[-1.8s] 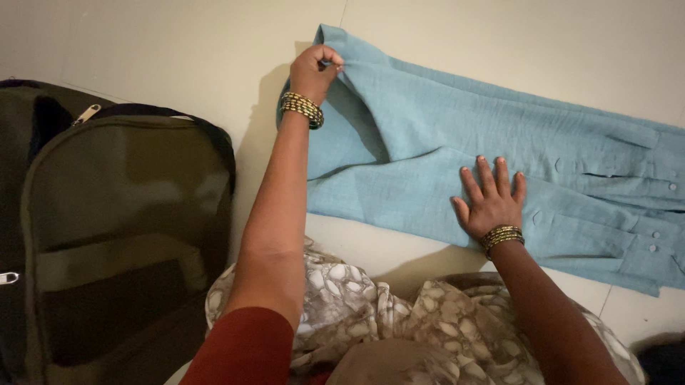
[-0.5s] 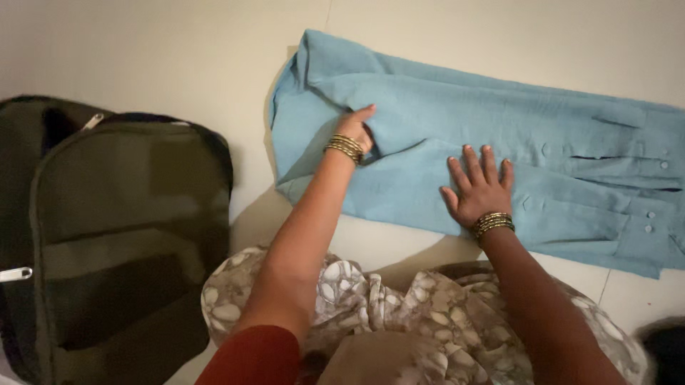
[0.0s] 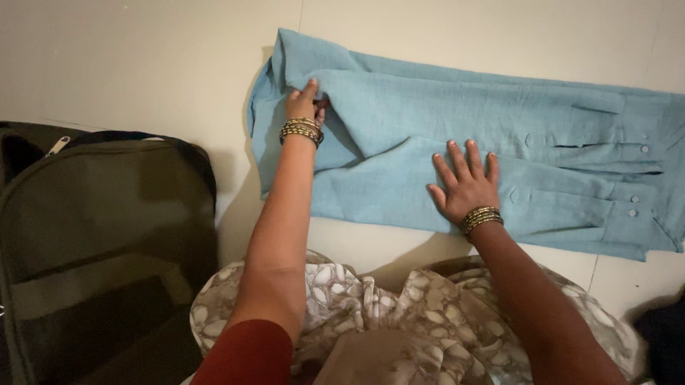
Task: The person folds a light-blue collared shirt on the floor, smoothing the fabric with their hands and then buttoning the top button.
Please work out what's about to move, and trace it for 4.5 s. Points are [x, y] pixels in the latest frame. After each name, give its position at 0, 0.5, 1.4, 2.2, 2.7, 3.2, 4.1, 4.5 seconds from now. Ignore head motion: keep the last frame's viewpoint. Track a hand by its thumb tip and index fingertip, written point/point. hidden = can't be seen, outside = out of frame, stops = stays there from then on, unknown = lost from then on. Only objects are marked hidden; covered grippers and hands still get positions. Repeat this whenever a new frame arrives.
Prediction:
left hand: [316, 76]/[317, 88] [296, 84]/[284, 82] [333, 71]/[305, 42] [269, 70]/[265, 64] [253, 47]/[257, 41] [261, 38]/[259, 36] [363, 107]/[353, 81] [404, 192]/[402, 156]

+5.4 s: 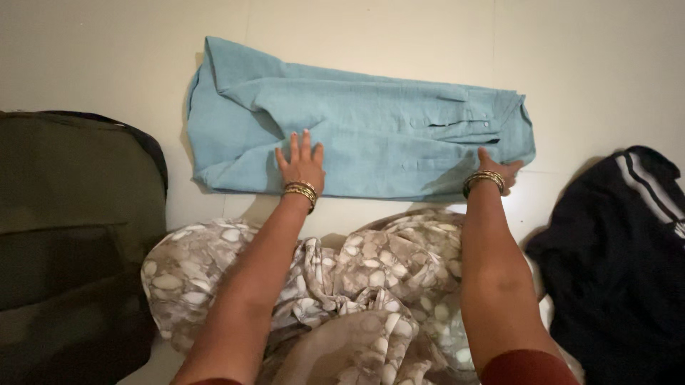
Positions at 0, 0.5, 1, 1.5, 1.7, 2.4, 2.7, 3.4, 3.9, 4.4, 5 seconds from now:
light-blue shirt: [351, 130] [352, 124] [339, 124] [298, 116] [285, 120] [295, 123] [302, 136] [306, 146] [307, 148] [305, 146] [298, 138]
left hand: [322, 170]/[318, 142] [314, 168]/[324, 154] [317, 166]/[319, 157] [308, 133]/[330, 139] [300, 131]/[328, 136] [339, 170]/[329, 147] [352, 183]/[331, 168] [367, 233]/[353, 206] [373, 227]/[357, 210] [344, 194]/[341, 190] [347, 128]/[345, 111]
right hand: [478, 153]/[521, 164] [479, 127]/[499, 109] [490, 120]/[495, 120] [339, 136]/[345, 129] [321, 171]/[312, 159] [367, 179]/[365, 176] [365, 206]/[367, 206] [379, 156]/[394, 160] [391, 157]/[390, 155] [405, 144]/[408, 143] [387, 130]/[388, 121]

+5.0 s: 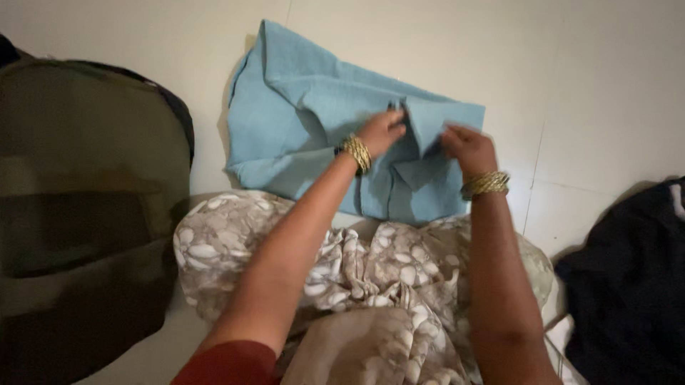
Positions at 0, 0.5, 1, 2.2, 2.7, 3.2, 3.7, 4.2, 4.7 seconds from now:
light-blue shirt: [351, 130] [356, 129] [365, 130] [374, 130] [369, 131] [376, 132] [377, 131] [370, 127] [371, 134]
left hand: [402, 128]/[402, 111] [388, 150]/[372, 137] [396, 171]/[385, 152] [422, 163]/[420, 160] [400, 95]/[414, 75] [413, 73]/[412, 65] [387, 132]/[378, 118] [384, 159]/[375, 152] [404, 158]/[384, 116]
right hand: [446, 136]/[446, 127] [461, 203]/[477, 188] [451, 148]/[455, 131] [419, 148]/[436, 141] [433, 147]/[436, 143] [412, 153]/[419, 134] [434, 138]/[439, 115] [393, 197]/[400, 168] [394, 184]/[393, 175]

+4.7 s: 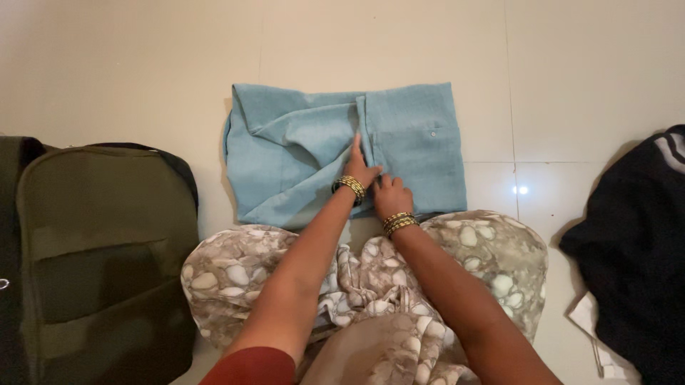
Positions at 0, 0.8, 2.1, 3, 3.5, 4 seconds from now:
light-blue shirt: [346, 150] [338, 155] [353, 154] stops
left hand: [383, 163]/[353, 130] [352, 195]/[349, 185] [329, 158]/[328, 162] [388, 221]/[386, 202] [403, 212]/[410, 195] [424, 189]/[423, 185]
right hand: [379, 190]/[377, 182] [394, 162]/[380, 149] [392, 218]/[392, 178] [402, 202]/[400, 184] [459, 149]/[463, 145] [469, 145]/[470, 135]

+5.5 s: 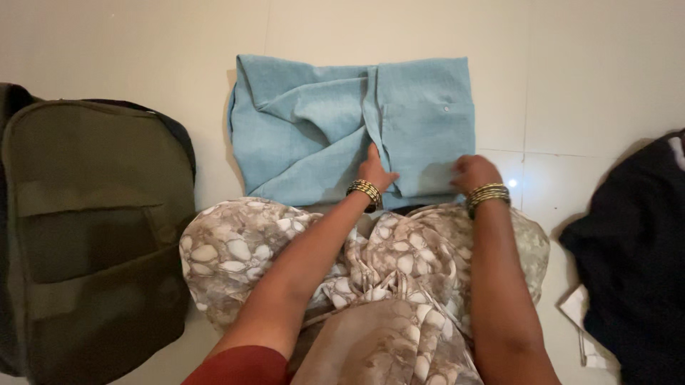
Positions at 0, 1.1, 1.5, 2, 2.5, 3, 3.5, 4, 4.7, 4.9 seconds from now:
light-blue shirt: [355, 132] [359, 140] [357, 137] [356, 136] [356, 135] [363, 130] [363, 125] [373, 119] [363, 113] [363, 113]
left hand: [400, 176]/[373, 144] [394, 169]/[379, 146] [401, 187]/[406, 157] [396, 169]/[405, 165] [394, 183]/[395, 184] [385, 184]/[390, 176] [346, 160]/[329, 135] [336, 109]/[323, 98] [364, 87]/[360, 71] [418, 141]/[427, 108]
right hand: [452, 181]/[456, 169] [418, 162]/[416, 159] [411, 186]/[409, 183] [410, 183]/[405, 180] [432, 181]/[436, 176] [462, 183]/[482, 187] [402, 183]/[414, 146] [394, 149]/[412, 125] [394, 148]/[406, 122] [395, 151]/[406, 129]

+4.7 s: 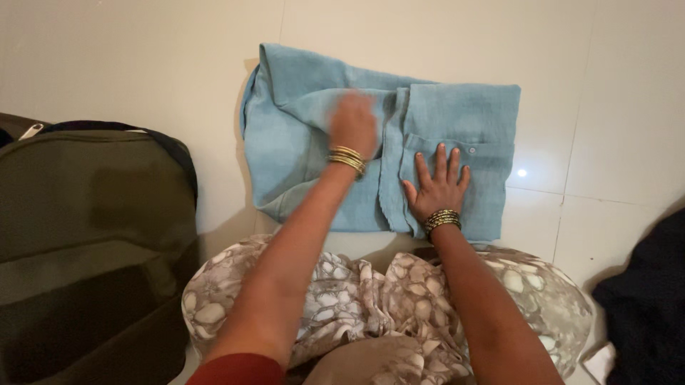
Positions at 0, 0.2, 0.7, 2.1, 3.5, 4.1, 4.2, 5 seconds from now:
light-blue shirt: [380, 150] [380, 150] [380, 150] [380, 150] [356, 159] [364, 162] stops
left hand: [373, 114]/[370, 96] [431, 178]/[443, 143] [411, 132]/[390, 84] [400, 190]/[400, 156] [376, 174]/[377, 163] [369, 200]/[363, 188] [368, 201]/[356, 189] [381, 200]/[382, 199]
right hand: [404, 181]/[418, 154] [405, 183]/[417, 159] [399, 181]/[411, 154] [399, 114]/[410, 93] [404, 196]/[412, 176] [392, 233]/[391, 215] [388, 245]/[384, 225] [392, 227]/[390, 226]

